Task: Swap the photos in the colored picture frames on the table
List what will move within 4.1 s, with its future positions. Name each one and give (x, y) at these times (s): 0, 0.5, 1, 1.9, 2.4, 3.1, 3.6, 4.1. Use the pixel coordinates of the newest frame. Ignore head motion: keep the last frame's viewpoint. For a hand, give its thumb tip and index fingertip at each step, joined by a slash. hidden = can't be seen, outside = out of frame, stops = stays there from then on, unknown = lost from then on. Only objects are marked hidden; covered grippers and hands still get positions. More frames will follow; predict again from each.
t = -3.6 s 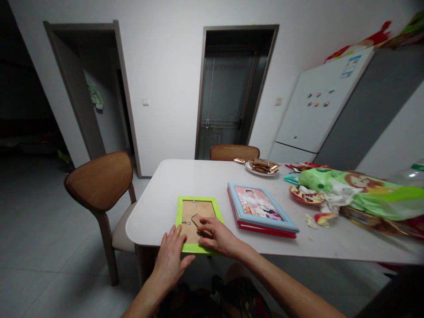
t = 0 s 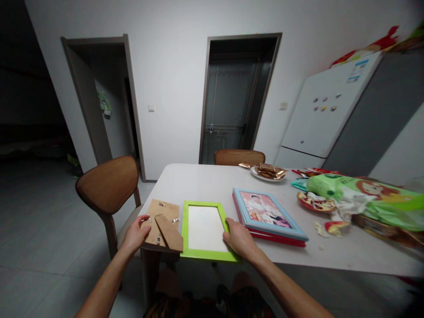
photo of woman in gown: (206, 228) (210, 225) (197, 209) (182, 228) (179, 227) (207, 224) (212, 228) (211, 227)
left hand: (150, 226)/(151, 218) (182, 233)/(181, 218) (196, 227)/(200, 210) (165, 239)/(164, 231) (187, 253)/(189, 231) (193, 227)/(187, 215) (199, 250)/(198, 233) (197, 249)/(199, 237)
right hand: (228, 232)/(226, 221) (230, 226)/(230, 211) (226, 223)/(229, 209) (227, 232)/(227, 224) unknown

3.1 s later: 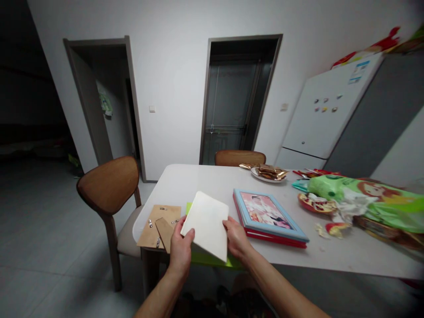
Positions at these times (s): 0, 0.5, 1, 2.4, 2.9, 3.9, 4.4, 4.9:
brown backing board with stand: (160, 226) (160, 226) (160, 226) (160, 224) (196, 226) (208, 226) stops
left hand: (193, 227)/(188, 215) (199, 250)/(198, 233) (197, 249)/(199, 237) (148, 248)/(151, 230) (191, 246)/(192, 228) (209, 264)/(205, 247) (208, 264)/(205, 245) (205, 262)/(204, 249)
right hand: (220, 223)/(216, 213) (223, 220)/(215, 215) (223, 218)/(217, 212) (161, 248)/(164, 231) (214, 242)/(205, 230) (218, 224)/(219, 225) (217, 227)/(215, 225) (195, 234)/(195, 232)

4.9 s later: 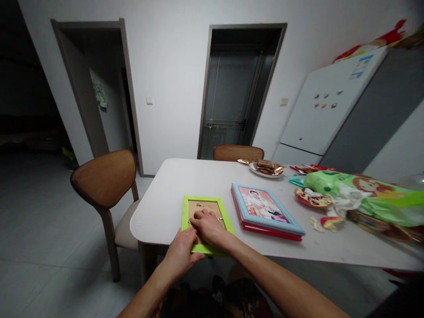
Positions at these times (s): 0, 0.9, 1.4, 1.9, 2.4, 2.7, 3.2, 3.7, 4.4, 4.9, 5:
lime green picture frame: (205, 223) (205, 228) (206, 227) (203, 225) (205, 225) (204, 225) (219, 211) (268, 194) (267, 200) (245, 192) (229, 187)
photo of woman in gown: hidden hidden hidden hidden hidden hidden hidden (270, 192) (270, 199) (248, 191) (232, 186)
light blue picture frame: (264, 206) (264, 206) (264, 206) (264, 206) (264, 206) (264, 206) (264, 206) (264, 206) (270, 218) (244, 209) (229, 201)
red picture frame: (268, 230) (268, 230) (268, 230) (268, 230) (268, 230) (268, 230) (268, 230) (268, 230) (274, 226) (247, 214) (232, 207)
left hand: (203, 256)/(202, 243) (202, 265)/(199, 237) (201, 264)/(199, 237) (199, 259)/(199, 236) (197, 258)/(198, 237) (205, 264)/(210, 243) (230, 217)/(222, 212) (256, 204)/(239, 190) (262, 209)/(245, 195) (234, 200)/(229, 196) (219, 193)/(216, 192)
right hand: (193, 229)/(193, 227) (201, 204)/(201, 204) (201, 201)/(201, 203) (210, 245)/(205, 249) (212, 245)/(209, 249) (220, 240)/(210, 238) (230, 223)/(220, 220) (289, 201)/(283, 190) (293, 208)/(290, 202) unknown

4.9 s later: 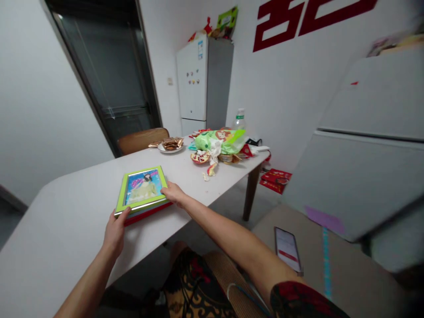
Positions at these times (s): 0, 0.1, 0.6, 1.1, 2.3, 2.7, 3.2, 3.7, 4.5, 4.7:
lime green picture frame: (143, 188) (127, 191) (99, 197) (47, 236) (92, 201) (98, 209) (118, 192) (145, 236) (111, 263) (112, 262)
brown backing board with stand: hidden hidden hidden hidden hidden hidden (112, 193) (143, 236) (107, 264) (107, 265)
photo of woman in gown: (143, 187) (127, 190) (97, 196) hidden (92, 200) (97, 207) hidden hidden hidden hidden
light blue picture frame: (145, 208) (130, 208) (101, 213) outside outside outside (20, 234) (41, 228) stops
red picture frame: (147, 213) (133, 214) (109, 218) (30, 262) stops
left hand: (129, 206)/(128, 202) (111, 209)/(113, 206) (75, 221)/(71, 221) (25, 216)/outside (75, 234)/(83, 237) (84, 231)/(87, 225) (84, 224)/(91, 224) (152, 275)/(131, 229) outside/(116, 284) outside/(114, 292)

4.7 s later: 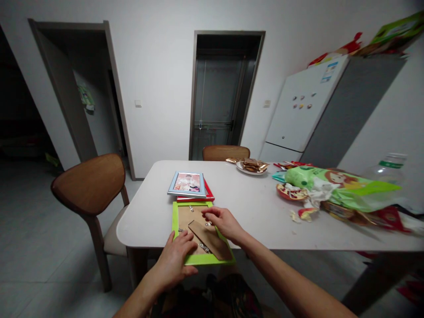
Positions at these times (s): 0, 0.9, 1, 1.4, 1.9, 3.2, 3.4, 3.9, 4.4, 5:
brown backing board with stand: (198, 229) (196, 228) (196, 228) (195, 228) (194, 226) (191, 229) (192, 228) (192, 227) (178, 221) (160, 224)
left hand: (196, 276)/(198, 249) (191, 271)/(185, 234) (191, 271)/(186, 239) (187, 270)/(183, 250) (188, 273)/(182, 253) (183, 271)/(181, 255) (183, 272)/(181, 255) (185, 271)/(184, 243) (168, 224)/(164, 213) (146, 230)/(144, 219)
right hand: (205, 214)/(200, 214) (213, 223)/(208, 223) (212, 221)/(207, 221) (201, 220)/(199, 217) (179, 225)/(179, 226) (208, 248)/(196, 241) (205, 250)/(196, 241) (202, 241)/(198, 226) (189, 230)/(186, 218) (204, 224)/(203, 214)

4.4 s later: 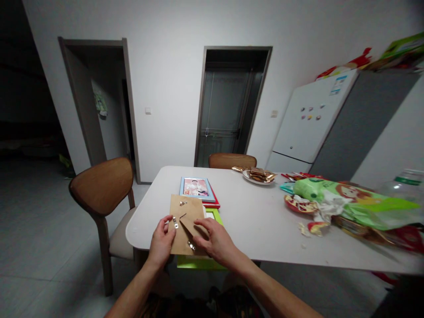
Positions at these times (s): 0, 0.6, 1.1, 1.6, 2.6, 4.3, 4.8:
lime green picture frame: (200, 240) (200, 240) (200, 240) (206, 237) (214, 236) stops
brown backing board with stand: (187, 225) (170, 227) (180, 234) (159, 229) stops
photo of woman in gown: (208, 216) (208, 216) (208, 216) (202, 234) (213, 235) (183, 235) (183, 218)
left hand: (177, 228)/(173, 217) (155, 232)/(153, 222) (165, 237)/(164, 227) (146, 233)/(146, 224) (211, 258)/(210, 236) (175, 265)/(187, 240) (176, 225)/(178, 219)
right hand: (198, 235)/(194, 223) (211, 231)/(210, 221) (188, 258)/(189, 236) (207, 246)/(210, 248) unknown

